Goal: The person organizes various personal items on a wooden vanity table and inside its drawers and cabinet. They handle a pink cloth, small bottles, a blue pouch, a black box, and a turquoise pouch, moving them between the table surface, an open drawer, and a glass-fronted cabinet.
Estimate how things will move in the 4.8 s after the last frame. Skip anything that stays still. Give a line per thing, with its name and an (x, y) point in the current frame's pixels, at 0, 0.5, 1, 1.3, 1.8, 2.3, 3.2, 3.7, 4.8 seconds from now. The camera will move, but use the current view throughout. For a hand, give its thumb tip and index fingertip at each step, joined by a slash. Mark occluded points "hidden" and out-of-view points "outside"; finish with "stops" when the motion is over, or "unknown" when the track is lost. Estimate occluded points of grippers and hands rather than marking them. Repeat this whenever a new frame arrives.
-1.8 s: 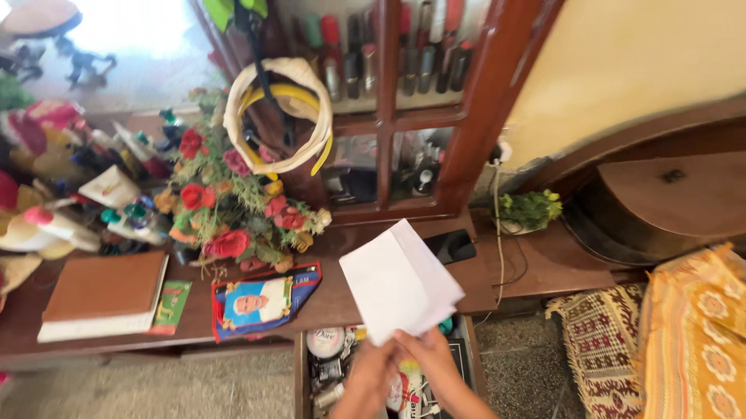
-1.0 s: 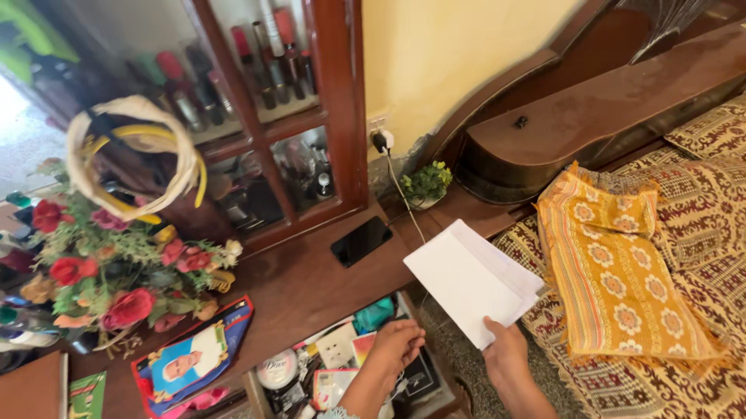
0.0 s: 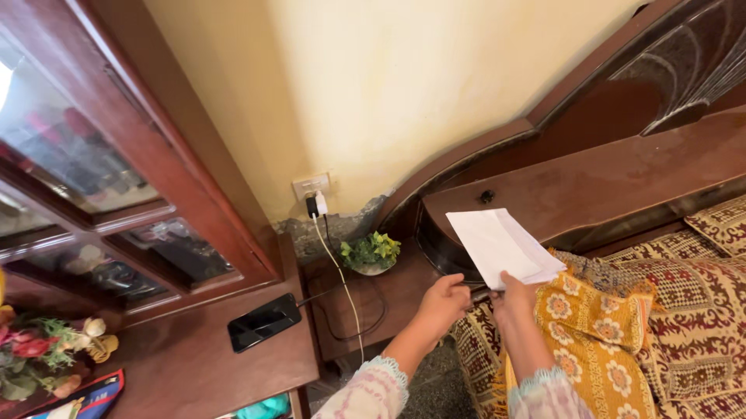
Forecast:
white folded papers: (501, 247) (492, 225) (496, 228) (483, 232) stops
left hand: (467, 294)/(462, 278) (440, 301)/(438, 287) (422, 300)/(425, 298) (325, 312)/(352, 307) outside/(248, 394) outside outside outside outside
right hand: (504, 273)/(515, 267) (498, 248)/(499, 246) (489, 253)/(511, 256) (350, 347)/(347, 315) outside/(205, 413) outside outside outside outside

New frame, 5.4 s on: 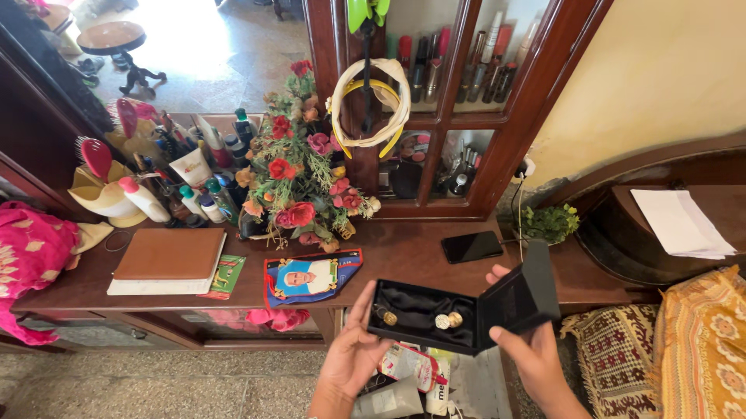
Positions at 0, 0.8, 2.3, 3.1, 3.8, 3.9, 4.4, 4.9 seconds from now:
silver round cufflink: (442, 321) (442, 321) (471, 294) hidden hidden (432, 318) (417, 311) (411, 314)
gold round cufflink: (455, 319) (455, 319) hidden (449, 315) (433, 331) (432, 329) (428, 320) (423, 311)
left hand: (371, 341)/(376, 284) (362, 319)/(372, 295) (393, 310)/(386, 289) (399, 315)/(398, 296) (400, 316)/(396, 292) stops
right hand: (495, 329)/(517, 268) (527, 317)/(535, 267) (475, 297)/(482, 292) (452, 325)/(442, 314) (438, 335)/(435, 323) (434, 342)/(434, 331) (432, 307)/(429, 310) (431, 305)/(427, 309)

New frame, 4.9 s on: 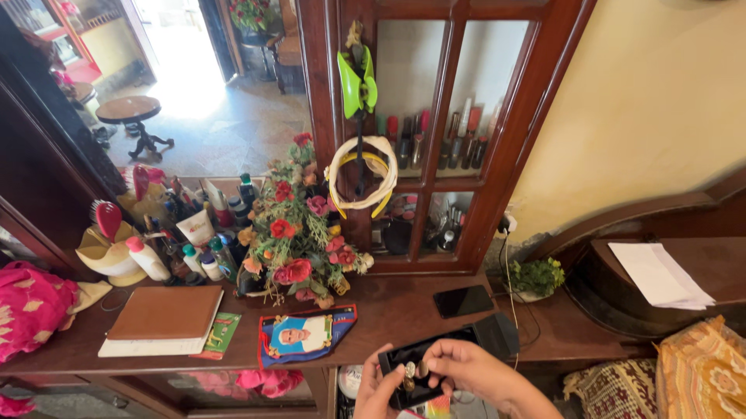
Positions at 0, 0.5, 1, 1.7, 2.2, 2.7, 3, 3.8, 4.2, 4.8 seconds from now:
black gift box: (432, 363) (434, 365) (444, 361) (445, 364) (419, 346) (407, 360) (416, 350) (362, 305) (272, 287) (277, 274)
glass-paned wooden cabinet door: (446, 84) (446, 84) (446, 84) (446, 84) (446, 84) (446, 84) (446, 84) (446, 84) (446, 84) (444, 2)
left hand: (399, 370)/(390, 347) (390, 363)/(390, 347) (393, 364)/(393, 347) (387, 360)/(398, 351) (356, 353)/(374, 345) (374, 363)/(372, 358) (378, 365)/(376, 346) (323, 321)/(334, 304) (241, 311)/(255, 291) (228, 305)/(249, 287)
right hand: (431, 362)/(427, 366) (437, 357)/(433, 351) (415, 386)/(419, 378) (423, 361)/(425, 354) (515, 333)/(507, 343) (452, 351)/(448, 324) (406, 399)/(390, 373) (424, 291)/(422, 282) (370, 121)/(386, 97) (340, 69)/(373, 44)

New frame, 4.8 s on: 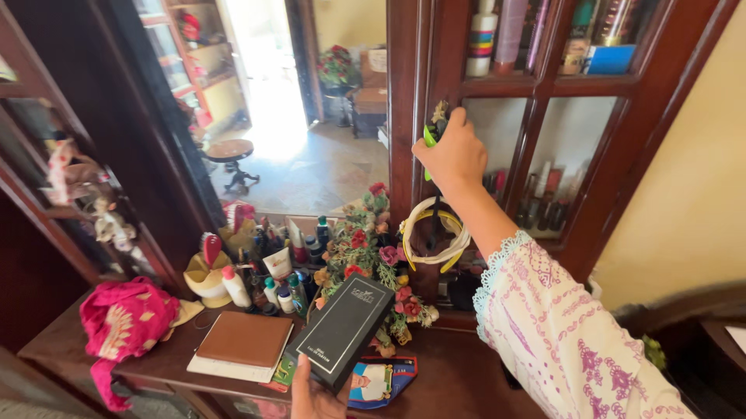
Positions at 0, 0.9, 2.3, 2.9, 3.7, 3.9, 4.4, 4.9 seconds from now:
black gift box: (345, 329) (378, 315) (450, 335) (485, 355) (487, 356) (488, 355) stops
glass-paned wooden cabinet door: (540, 105) (577, 117) (706, 199) stops
left hand: (299, 357)/(318, 339) (332, 325)/(353, 317) (402, 319)/(421, 321) (435, 339)/(453, 347) (454, 363)/(443, 359) (453, 360)/(446, 356) (455, 357)/(449, 355) (453, 346)/(451, 345)
right hand: (421, 141)/(455, 120) (508, 207)/(552, 175) (504, 354)/(505, 321) (546, 360)/(534, 362) (541, 361)/(535, 364) (540, 363)/(531, 364) (547, 359)/(537, 356) (541, 361)/(533, 365)

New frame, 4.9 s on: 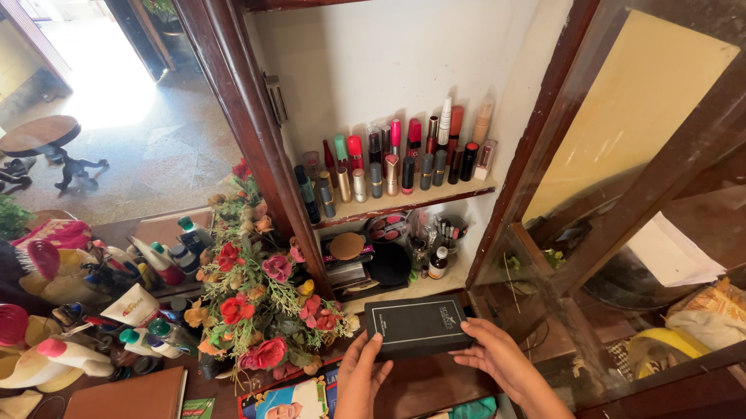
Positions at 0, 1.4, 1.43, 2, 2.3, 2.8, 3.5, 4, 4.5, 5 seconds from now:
black gift box: (418, 327) (415, 256) (411, 256) (366, 244) (362, 243) (391, 276) (422, 291) (382, 261) (373, 250) (382, 245)
left hand: (376, 338)/(375, 330) (351, 252)/(353, 249) (350, 255)/(352, 251) (356, 239)/(344, 246) (352, 242)/(339, 244) (398, 289)/(382, 285) (390, 304)/(380, 283) (388, 285)/(352, 268) (389, 253)/(342, 259) (397, 240)/(359, 254)
right hand: (467, 324)/(460, 325) (462, 268)/(453, 272) (455, 265)/(447, 270) (400, 239)/(395, 248) (395, 243)/(393, 246) (433, 285)/(425, 283) (426, 302)/(440, 282) (395, 267)/(395, 237) (413, 270)/(417, 255) (413, 277)/(414, 265)

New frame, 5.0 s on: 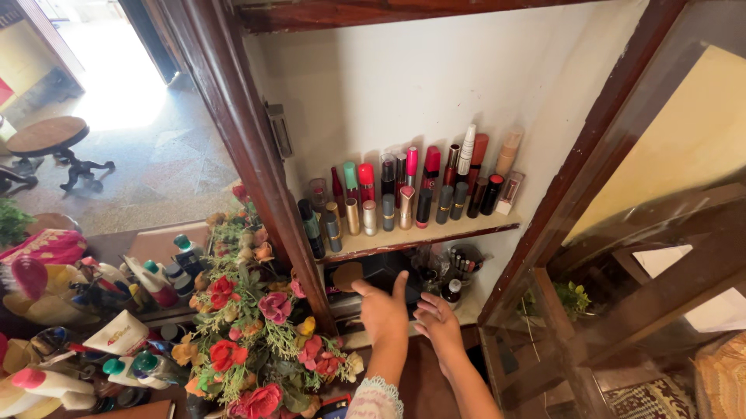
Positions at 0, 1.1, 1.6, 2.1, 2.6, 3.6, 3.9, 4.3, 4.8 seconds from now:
black gift box: (390, 279) (392, 300) (396, 312) (398, 319) (372, 303) (267, 247) (283, 245) (300, 247) (319, 241)
left hand: (407, 275)/(365, 287) (399, 314)/(363, 319) (394, 330)/(378, 320) (394, 338)/(367, 310) (380, 352)/(342, 311) (253, 304)/(230, 254) (272, 299)/(249, 252) (289, 293)/(267, 250) (311, 285)/(281, 254)
right hand: (422, 312)/(424, 297) (439, 323)/(433, 311) (437, 331)/(442, 319) (398, 370)/(436, 298) (368, 365)/(420, 283) outside outside outside outside

